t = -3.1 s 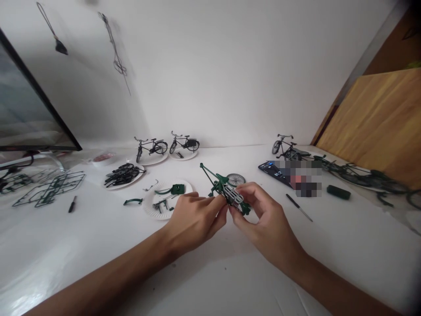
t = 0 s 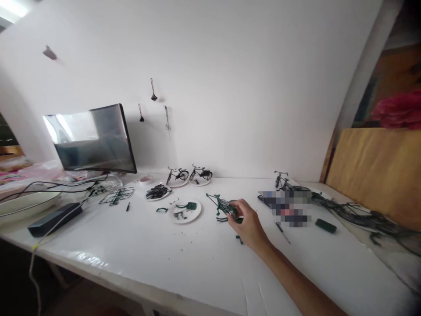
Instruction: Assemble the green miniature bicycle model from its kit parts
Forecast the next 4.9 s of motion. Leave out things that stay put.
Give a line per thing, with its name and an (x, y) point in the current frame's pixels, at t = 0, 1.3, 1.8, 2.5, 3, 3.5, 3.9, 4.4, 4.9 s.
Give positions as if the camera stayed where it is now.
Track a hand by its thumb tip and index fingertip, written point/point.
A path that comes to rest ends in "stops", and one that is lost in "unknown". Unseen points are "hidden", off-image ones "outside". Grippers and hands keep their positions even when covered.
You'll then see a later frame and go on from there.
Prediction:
green miniature bicycle frame with rear wheel: (226, 208) (225, 205) (227, 208) (228, 198) (237, 201) (243, 196) (238, 201) (232, 204) (233, 204)
right hand: (230, 213)/(229, 208) (229, 213)/(229, 206) (227, 213)/(230, 207) (232, 205)/(233, 198) (238, 208)/(243, 202) (243, 203)/(249, 197) (239, 208)/(243, 201) (235, 211)/(237, 204) (236, 211)/(238, 205)

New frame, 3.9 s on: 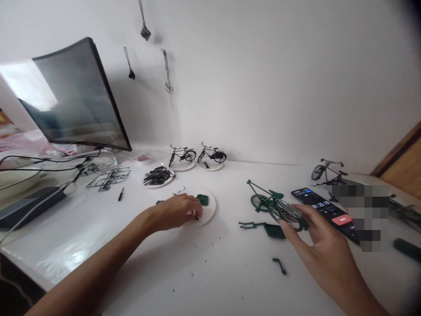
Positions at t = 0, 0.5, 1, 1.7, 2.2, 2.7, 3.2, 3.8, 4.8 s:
green miniature bicycle frame with rear wheel: (278, 207) (267, 211) (268, 211) (267, 212) (266, 213) (265, 213) (268, 212) stops
left hand: (195, 217)/(199, 220) (194, 219)/(201, 218) (193, 205)/(196, 205) (194, 218)/(196, 221) (202, 212)/(206, 212) (205, 212)/(205, 216) (201, 202)/(203, 201) (172, 193)/(173, 192) (200, 226)/(203, 224)
right hand: (281, 220)/(286, 207) (274, 224)/(276, 212) (275, 224)/(276, 213) (273, 224)/(274, 214) (272, 225)/(274, 214) (271, 225)/(273, 214) (277, 224)/(276, 212) (278, 222)/(280, 212) (276, 221)/(278, 208)

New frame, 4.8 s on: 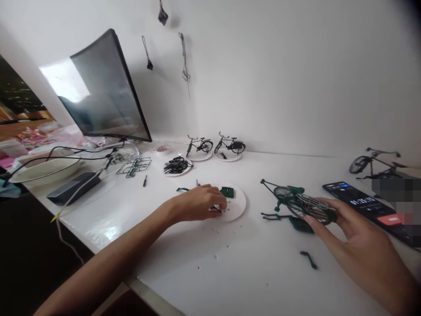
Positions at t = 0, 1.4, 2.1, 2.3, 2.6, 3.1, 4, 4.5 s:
green miniature bicycle frame with rear wheel: (298, 203) (299, 204) (292, 202) (293, 202) (298, 203) (310, 204) (328, 201) (313, 233)
left hand: (222, 214)/(224, 212) (215, 196)/(217, 197) (223, 196)/(222, 202) (221, 197)/(223, 200) (220, 189)/(221, 190) (227, 191)/(226, 192) (313, 230)/(291, 211) (291, 223)/(284, 222)
right hand: (308, 215)/(310, 202) (308, 217)/(311, 202) (301, 214)/(302, 202) (301, 213)/(299, 201) (306, 212)/(300, 207) (316, 214)/(310, 213) (324, 215)/(312, 207) (343, 235)/(330, 208)

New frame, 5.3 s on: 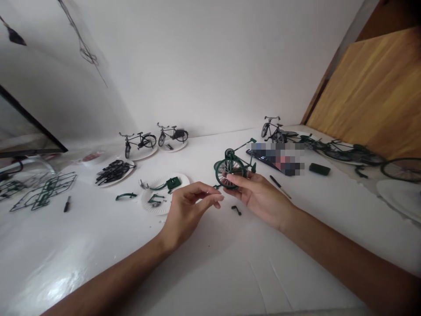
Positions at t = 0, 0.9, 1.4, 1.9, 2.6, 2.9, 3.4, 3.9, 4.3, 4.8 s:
green miniature bicycle frame with rear wheel: (234, 167) (233, 171) (232, 173) (230, 172) (229, 173) (228, 172) (227, 173) (228, 175) (227, 178) (221, 180)
left hand: (222, 194)/(220, 196) (228, 200)/(225, 205) (222, 201)/(217, 204) (223, 199)/(215, 204) (223, 200)/(214, 204) (222, 200)/(214, 205) (220, 200)/(213, 204) (213, 199)/(219, 205) (211, 198)/(217, 202) (208, 199)/(215, 201)
right hand: (230, 174)/(228, 174) (227, 177)/(228, 178) (225, 179)/(225, 178) (224, 180)/(223, 179) (223, 181)/(222, 180) (221, 183)/(222, 181) (218, 184)/(219, 182) (221, 181)/(218, 181) (221, 184)/(220, 184) (216, 191)/(212, 189)

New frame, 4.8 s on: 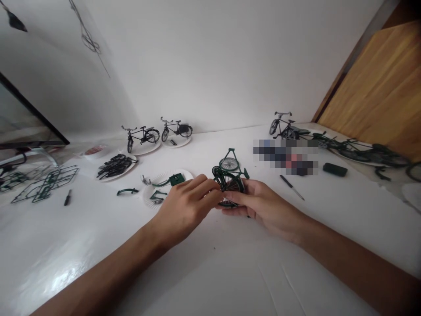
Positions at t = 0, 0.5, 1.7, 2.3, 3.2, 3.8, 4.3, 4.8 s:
green miniature bicycle frame with rear wheel: (230, 178) (225, 182) (225, 188) (225, 185) (224, 189) (225, 191) (224, 193) (224, 197)
left hand: (215, 198)/(223, 200) (221, 196)/(224, 192) (218, 200)/(229, 193) (218, 196)/(226, 188) (220, 208)/(235, 203) (221, 214)/(242, 206) (221, 216)/(246, 204) (219, 217)/(237, 212)
right hand: (224, 190)/(220, 188) (226, 190)/(219, 193) (226, 190)/(217, 200) (225, 196)/(218, 195) (220, 199)/(217, 203) (222, 204)/(222, 212) (221, 208)/(227, 217) (223, 215)/(220, 223)

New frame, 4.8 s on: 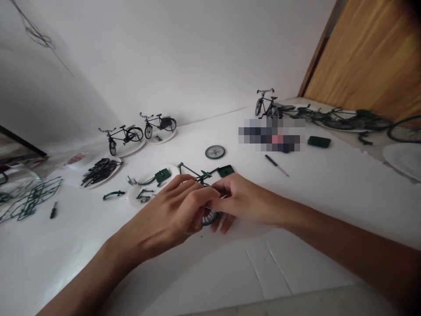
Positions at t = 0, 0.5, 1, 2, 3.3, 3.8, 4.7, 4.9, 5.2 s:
green miniature bicycle frame with rear wheel: (203, 185) (204, 187) (200, 174) (191, 166) (218, 181) (224, 228) (225, 236) stops
left hand: (200, 206)/(215, 199) (198, 208)/(213, 203) (177, 173)/(180, 162) (186, 169)/(189, 166) (208, 215)/(212, 166) (217, 211)/(224, 204) (215, 206)/(219, 206) (214, 205)/(217, 207) (214, 207)/(217, 209)
right hand: (203, 204)/(202, 212) (200, 203)/(199, 211) (200, 187)/(202, 189) (207, 184)/(200, 147) (226, 142)/(210, 160) (211, 169)/(205, 190) (207, 172)/(199, 206) (207, 173)/(200, 207) (208, 172)/(202, 210)

